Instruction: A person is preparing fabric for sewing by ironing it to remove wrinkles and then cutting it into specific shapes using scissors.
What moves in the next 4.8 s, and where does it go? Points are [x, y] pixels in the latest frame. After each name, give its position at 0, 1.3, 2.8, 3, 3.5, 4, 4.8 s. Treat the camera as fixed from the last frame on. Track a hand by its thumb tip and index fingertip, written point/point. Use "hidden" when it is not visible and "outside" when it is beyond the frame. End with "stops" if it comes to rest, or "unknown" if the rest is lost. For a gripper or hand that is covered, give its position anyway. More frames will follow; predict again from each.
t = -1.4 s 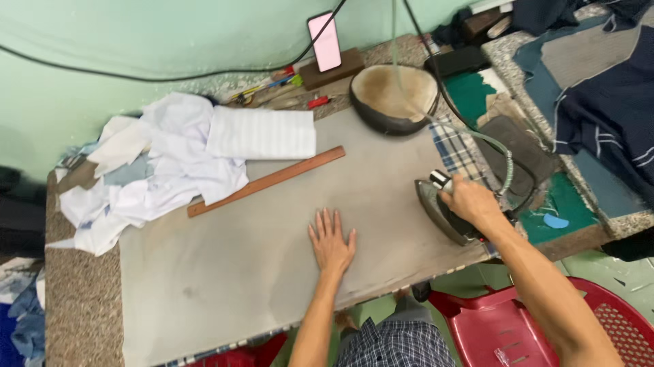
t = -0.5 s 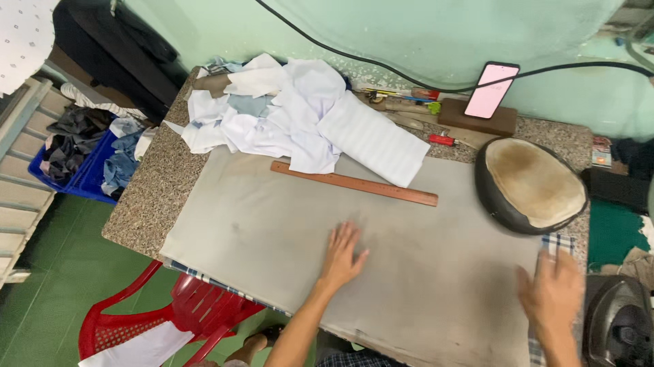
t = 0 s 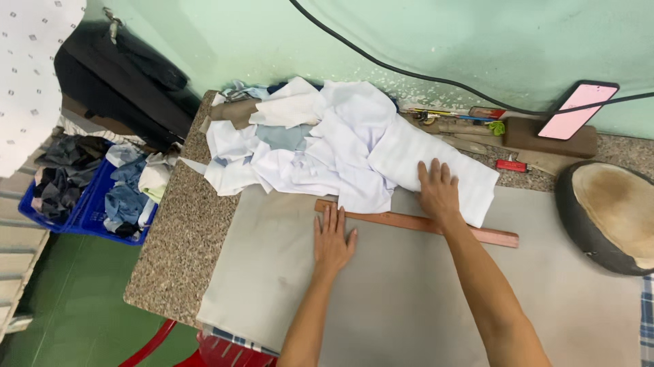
wooden ruler: [417, 223] [402, 235] [422, 191] stops
large white striped fabric panel: hidden [502, 279] [419, 317] [458, 340] stops
white fabric panel with blue writing: [433, 169] [475, 266] hidden hidden hidden hidden hidden
bunch of white cut fabric pieces: hidden hidden [453, 262] [463, 256] [532, 231] [367, 220] [384, 211]
left hand: [356, 230]/[342, 209] [392, 242]/[383, 227] [324, 299]/[312, 288] [372, 292]/[348, 277] [337, 273]/[336, 273] [333, 279]/[335, 275] [272, 269]/[271, 259]
right hand: [418, 195]/[422, 162] [560, 262]/[561, 259] [470, 321]/[507, 305] [461, 306]/[466, 281] [518, 263]/[538, 256] [417, 248]/[426, 228] [403, 278]/[432, 236]

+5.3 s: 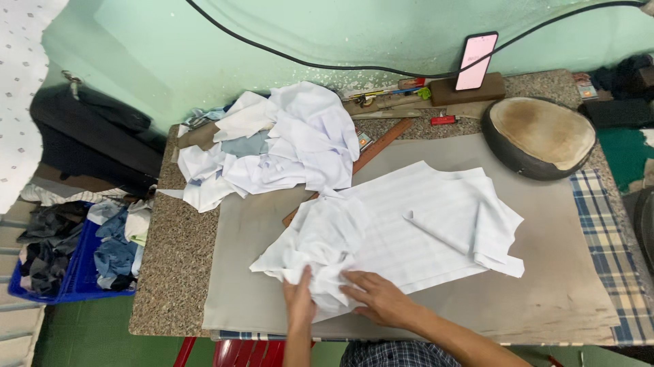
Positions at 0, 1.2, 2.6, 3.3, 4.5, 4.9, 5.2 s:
large white striped fabric panel: [388, 229] [388, 229] [327, 260] outside hidden hidden outside
white fabric panel with blue writing: hidden hidden [427, 183] [427, 183] [427, 183] [391, 241] [386, 241]
bunch of white cut fabric pieces: [312, 245] [206, 230] stops
small white fabric yoke piece: [439, 232] [319, 254] hidden hidden [266, 231] stops
left hand: [309, 266]/[292, 261] [314, 245]/[306, 234] [240, 332]/[237, 330] outside outside [433, 290]/[421, 263] [424, 267]/[423, 253]
right hand: [354, 311]/[341, 287] [427, 250]/[445, 226] [421, 266]/[416, 249] outside [435, 310]/[433, 306] [531, 244]/[531, 243] [454, 274]/[456, 275]

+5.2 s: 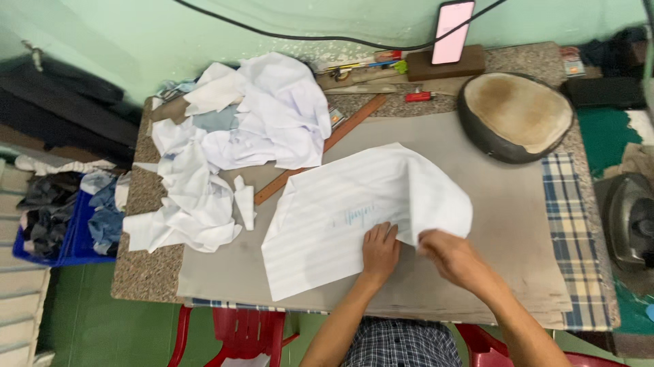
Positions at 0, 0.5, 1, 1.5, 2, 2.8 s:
white fabric panel with blue writing: [358, 212] [324, 227] [320, 134] stops
small white fabric yoke piece: [244, 202] [244, 202] [248, 191] [277, 199] [406, 230] [386, 238]
left hand: [397, 239]/[397, 225] [309, 235]/[306, 231] [262, 203]/[243, 198] [277, 204]/[275, 202] [368, 251]/[373, 251] [329, 250]/[333, 249]
right hand: [417, 247]/[420, 247] [324, 245]/[323, 228] [327, 202]/[339, 176] [608, 244]/[629, 230] [435, 229]/[439, 223] [367, 256]/[369, 251]

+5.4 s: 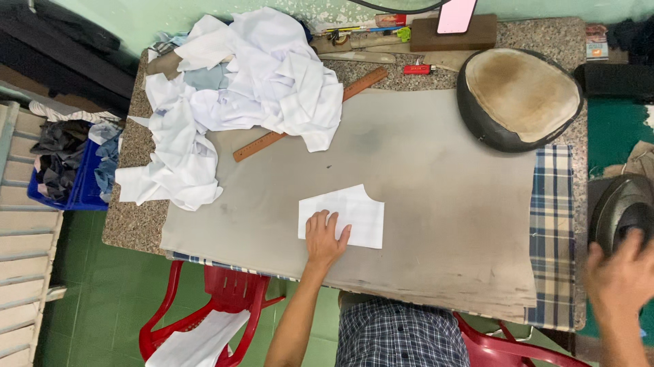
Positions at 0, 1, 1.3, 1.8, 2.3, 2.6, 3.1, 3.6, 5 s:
large tailor's scissors: hidden [280, 53] [280, 53] [305, 69] [291, 75] [284, 78] [307, 155] [364, 238] [417, 207]
white fabric panel with blue writing: [310, 102] [299, 124] [229, 150] [232, 135] stops
small white fabric yoke piece: [342, 216] [329, 220] [329, 220] [329, 220] [329, 220] [329, 220] [329, 220] [329, 220] [336, 218]
lavender-white crumpled cloth: [266, 59] [261, 68] [274, 106] stops
left hand: [349, 225]/[337, 214] [235, 140]/[251, 138] [209, 144]/[214, 145] [260, 167]/[254, 156] [271, 182]/[263, 167] [263, 171]/[261, 160] [317, 166]/[324, 142] [357, 213]/[374, 226] [347, 224]/[331, 215]

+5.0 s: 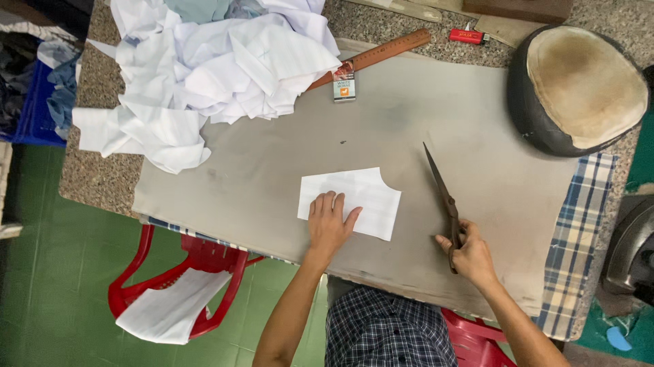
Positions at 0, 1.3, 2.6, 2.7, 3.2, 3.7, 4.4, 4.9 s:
large tailor's scissors: [449, 204] [440, 241] [447, 236] [470, 214] [479, 144] [476, 149] stops
small white fabric yoke piece: [349, 202] [344, 200] [345, 200] [347, 200] [364, 205] [353, 202] [367, 214] [371, 212]
left hand: [363, 212]/[345, 199] [408, 218]/[397, 191] [410, 218]/[398, 192] [402, 219]/[388, 193] [314, 204]/[284, 196] [289, 196]/[281, 199] [287, 192]/[274, 190] [274, 185]/[270, 185]
right hand: [436, 238]/[459, 226] [455, 277]/[448, 277] [460, 270]/[466, 271] [471, 255]/[476, 236] [481, 182]/[488, 156] [406, 211]/[410, 212] [451, 243]/[465, 244] [466, 249]/[479, 248]

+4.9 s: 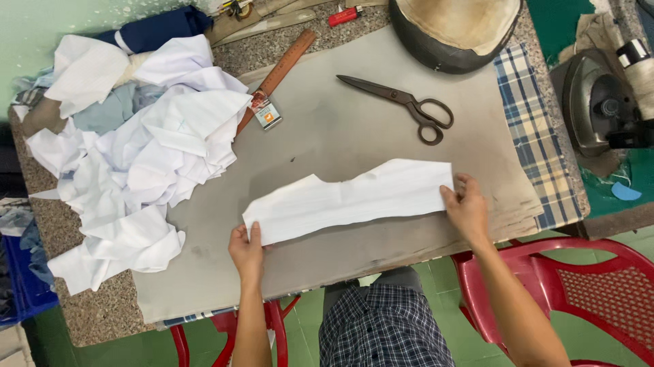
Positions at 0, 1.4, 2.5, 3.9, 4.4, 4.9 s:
blue tailor's chalk: [625, 192] [637, 199] [345, 209] [380, 66] [380, 66] hidden
small white fabric yoke piece: [349, 201] [360, 208] [303, 218] [319, 217] [334, 225] outside
left hand: [254, 225]/[250, 228] [460, 206]/[448, 202] [295, 238]/[285, 220] [369, 217]/[365, 208] [292, 246]/[289, 251] outside
right hand: [444, 186]/[456, 179] [620, 196]/[635, 194] [350, 212]/[344, 212] [381, 131]/[382, 112] [364, 209]/[361, 196] [136, 273]/[130, 235]

